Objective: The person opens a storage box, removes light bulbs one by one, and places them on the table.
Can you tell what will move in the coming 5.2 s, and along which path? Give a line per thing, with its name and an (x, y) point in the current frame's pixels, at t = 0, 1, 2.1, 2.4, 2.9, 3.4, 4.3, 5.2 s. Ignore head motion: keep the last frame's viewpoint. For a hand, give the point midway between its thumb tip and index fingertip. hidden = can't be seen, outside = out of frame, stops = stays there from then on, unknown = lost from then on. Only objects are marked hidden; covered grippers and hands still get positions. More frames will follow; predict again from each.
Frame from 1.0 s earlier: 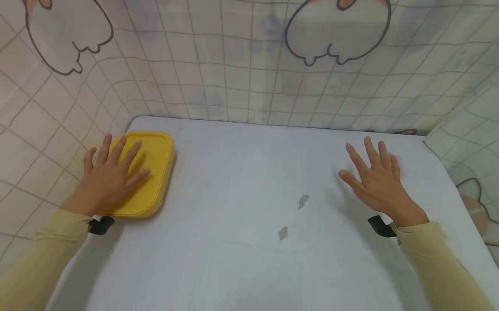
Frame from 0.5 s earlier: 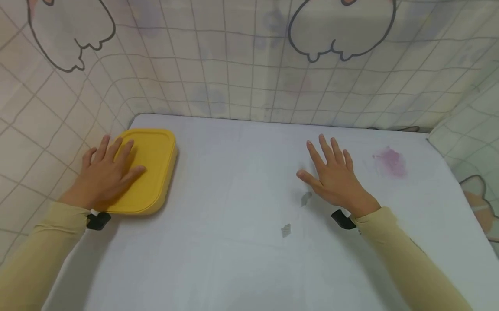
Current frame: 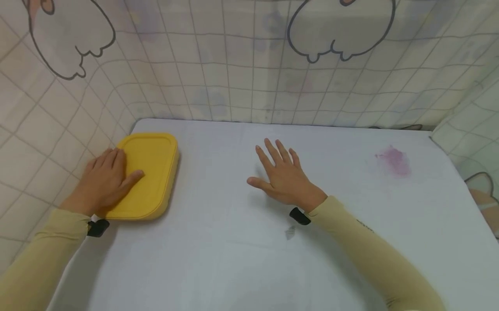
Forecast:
yellow storage box: (146, 181) (146, 182) (163, 184) (171, 183) (183, 181) (196, 181) (227, 181) (252, 182)
yellow box lid: (143, 175) (143, 177) (162, 179) (170, 178) (182, 176) (195, 176) (226, 176) (251, 177)
left hand: (137, 162) (126, 175) (138, 172) (146, 171) (156, 169) (169, 169) (197, 171) (221, 172)

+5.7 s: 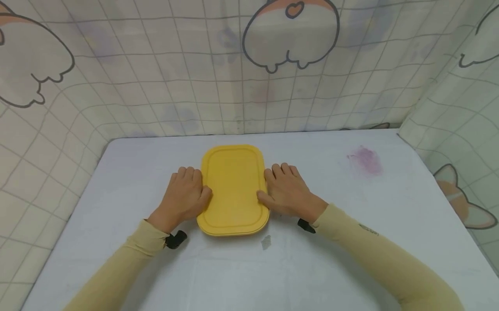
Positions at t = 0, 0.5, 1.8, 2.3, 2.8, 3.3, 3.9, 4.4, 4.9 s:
yellow storage box: (233, 194) (240, 197) (244, 203) stops
yellow box lid: (233, 189) (240, 193) (244, 201) stops
left hand: (201, 187) (206, 192) (208, 200) (207, 199) (208, 192) (211, 183) (214, 185) stops
right hand: (265, 185) (272, 189) (277, 198) (276, 199) (274, 195) (271, 181) stops

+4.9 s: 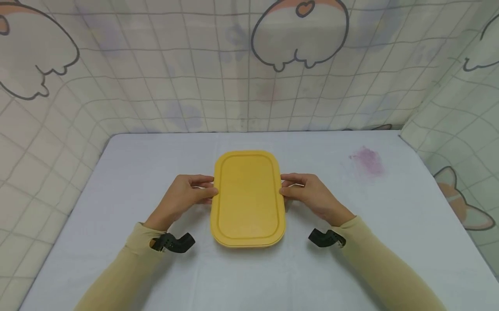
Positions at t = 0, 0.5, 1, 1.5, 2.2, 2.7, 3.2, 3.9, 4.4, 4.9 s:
yellow box lid: (248, 198) (248, 195) (247, 196) (245, 194) (236, 191) (222, 187) (201, 186) (165, 187) (147, 190) (135, 194)
left hand: (217, 185) (217, 183) (215, 184) (212, 181) (202, 178) (186, 176) (166, 174) (132, 177) (115, 178) (101, 176)
right hand: (278, 183) (278, 182) (277, 181) (275, 179) (269, 176) (256, 172) (235, 169) (202, 169) (187, 172) (173, 167)

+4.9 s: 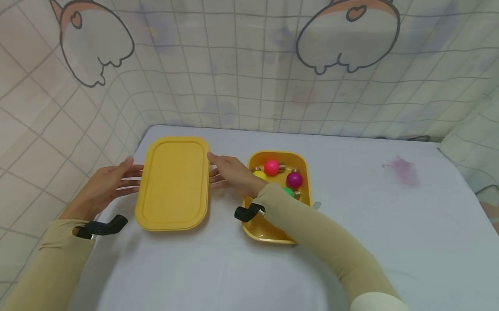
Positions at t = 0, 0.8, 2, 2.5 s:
left hand: (144, 163) (136, 161) (153, 156) (180, 156)
right hand: (209, 160) (209, 160) (216, 154) (235, 151)

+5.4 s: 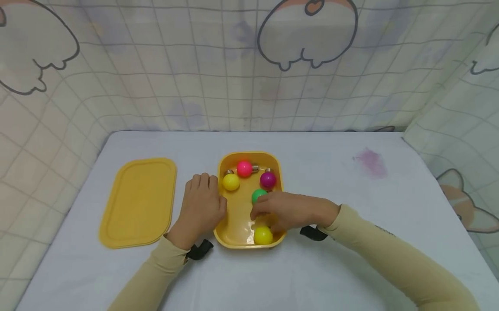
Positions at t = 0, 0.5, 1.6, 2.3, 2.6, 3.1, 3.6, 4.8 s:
yellow light bulb: (264, 235) (257, 236) (246, 237) (245, 237) (245, 237) (246, 237) (246, 238) (250, 227)
right hand: (260, 224) (256, 234) (247, 232) (246, 234) (246, 235) (246, 236) (246, 236) (252, 223)

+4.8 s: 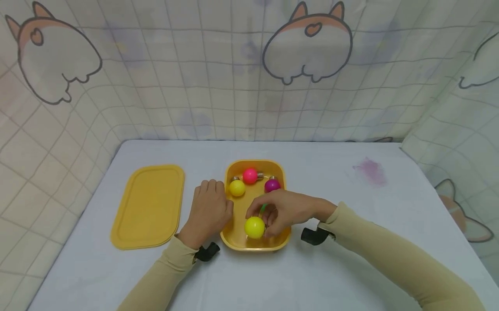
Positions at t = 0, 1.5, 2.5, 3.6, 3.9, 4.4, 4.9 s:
yellow light bulb: (255, 227) (302, 185) (309, 185) (308, 189) stops
right hand: (256, 225) (300, 185) (306, 186) (306, 189) (306, 189) (314, 177) (300, 175)

